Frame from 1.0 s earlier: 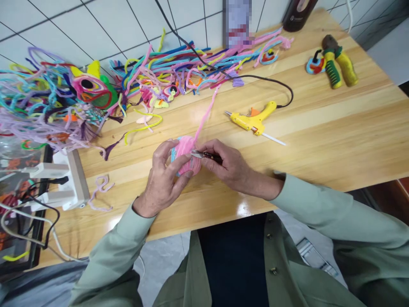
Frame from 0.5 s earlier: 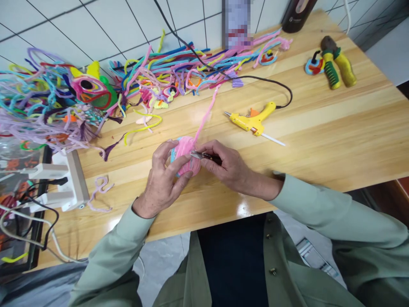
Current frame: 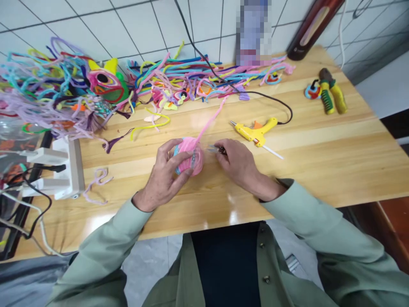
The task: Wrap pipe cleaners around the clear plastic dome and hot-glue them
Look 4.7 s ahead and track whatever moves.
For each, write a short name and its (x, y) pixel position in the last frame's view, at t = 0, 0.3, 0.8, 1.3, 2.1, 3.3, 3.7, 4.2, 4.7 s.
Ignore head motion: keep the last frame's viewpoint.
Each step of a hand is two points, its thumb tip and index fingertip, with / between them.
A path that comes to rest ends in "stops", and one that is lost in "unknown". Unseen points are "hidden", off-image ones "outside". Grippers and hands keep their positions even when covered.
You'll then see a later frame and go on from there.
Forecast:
clear plastic dome wrapped in pink pipe cleaners: (189, 156) (188, 157) (163, 148) (165, 146) (191, 139) stops
small black thread snips: (217, 150) (217, 153) (227, 155) (237, 158) stops
left hand: (190, 168)/(192, 154) (189, 167)/(192, 152) (167, 158)/(159, 140) (164, 162)/(157, 140) (180, 145)/(175, 132) (180, 147)/(170, 132) (189, 153)/(170, 134) (186, 153)/(171, 132) (182, 153)/(168, 127)
right hand: (216, 153)/(213, 148) (214, 155)/(208, 144) (171, 174)/(184, 126) (161, 171)/(181, 125) (186, 157)/(198, 119) (198, 145)/(197, 124) (208, 138)/(199, 128) (205, 139)/(204, 124) (204, 140)/(200, 130)

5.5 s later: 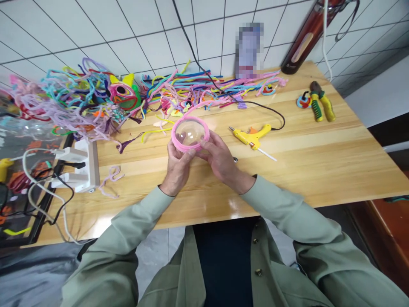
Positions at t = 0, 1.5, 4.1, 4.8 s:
clear plastic dome wrapped in pink pipe cleaners: (190, 135) (186, 137) (190, 137) (204, 144)
yellow hot glue gun: (251, 137) (251, 137) (231, 126) (230, 143)
left hand: (193, 150)/(184, 134) (182, 140)/(187, 132) (186, 143)/(193, 133) (196, 148)/(200, 137)
right hand: (198, 139)/(198, 129) (188, 136)/(200, 135) (234, 141)/(234, 145) (229, 156)/(225, 156)

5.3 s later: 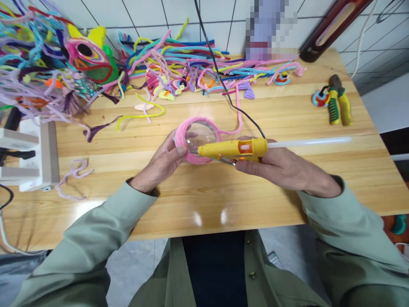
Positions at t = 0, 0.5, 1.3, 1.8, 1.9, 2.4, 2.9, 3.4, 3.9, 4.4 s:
clear plastic dome wrapped in pink pipe cleaners: (197, 140) (198, 140) (198, 140) (198, 140) (198, 140) (198, 140) (197, 140) (187, 133) (178, 127) (182, 130)
small black thread snips: (226, 161) (226, 161) (226, 161) (226, 161) (226, 161) (226, 161) (226, 161) (226, 161) (226, 161) (219, 154)
yellow hot glue gun: (235, 149) (235, 150) (236, 150) (235, 150) (236, 150) (236, 149) (240, 147) (274, 129) (261, 141) (259, 143)
left hand: (188, 146)/(192, 129) (188, 148)/(191, 127) (188, 146)/(190, 131) (188, 146)/(190, 128) (188, 146)/(191, 129) (190, 147)/(191, 127) (188, 145)/(192, 130) (175, 138)/(177, 123) (171, 133)/(167, 120) (175, 136)/(172, 120)
right hand: (230, 165)/(225, 167) (231, 167)/(216, 159) (230, 164)/(216, 158) (230, 166)/(216, 158) (230, 165)/(215, 154) (231, 166)/(217, 157) (231, 164)/(215, 152) (272, 142)/(265, 120) (255, 149)/(248, 138) (223, 157)/(221, 154)

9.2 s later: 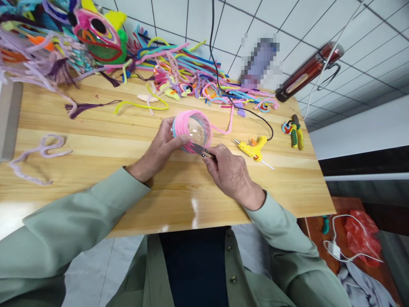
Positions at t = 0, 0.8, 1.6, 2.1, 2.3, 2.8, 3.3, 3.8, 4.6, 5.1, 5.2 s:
clear plastic dome wrapped in pink pipe cleaners: (192, 131) (192, 131) (193, 131) (184, 123) (184, 123) (185, 126) (188, 129) (189, 130) (189, 131) stops
small black thread snips: (203, 152) (203, 151) (203, 151) (198, 167) stops
left hand: (189, 136)/(185, 122) (189, 137)/(184, 122) (189, 136)/(185, 123) (179, 130)/(177, 116) (179, 130)/(175, 118) (179, 134)/(175, 116) (180, 137)/(181, 123) (180, 141)/(179, 120) (181, 142)/(180, 121) (182, 145)/(179, 120) (182, 146)/(179, 120)
right hand: (201, 158)/(201, 150) (202, 157)/(201, 150) (202, 158)/(200, 149) (198, 167)/(200, 168) (203, 163)/(201, 166) (203, 165)/(200, 160) (205, 163)/(202, 157) (205, 165)/(202, 161) (204, 166)/(200, 162) stops

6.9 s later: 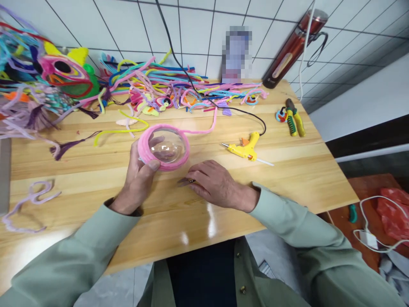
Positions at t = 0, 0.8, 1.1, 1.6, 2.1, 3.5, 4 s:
clear plastic dome wrapped in pink pipe cleaners: (164, 147) (158, 140) (157, 139) (157, 141) hidden (160, 154) hidden
yellow hot glue gun: (243, 149) (240, 147) (248, 140) (257, 133) (260, 133) stops
left hand: (157, 162)/(154, 138) (156, 154)/(148, 131) stops
right hand: (187, 184)/(184, 180) (254, 144)/(243, 141) (259, 134)/(246, 133) (267, 127)/(255, 125) (198, 171)/(197, 171) (209, 168)/(200, 167) (192, 159)/(198, 138)

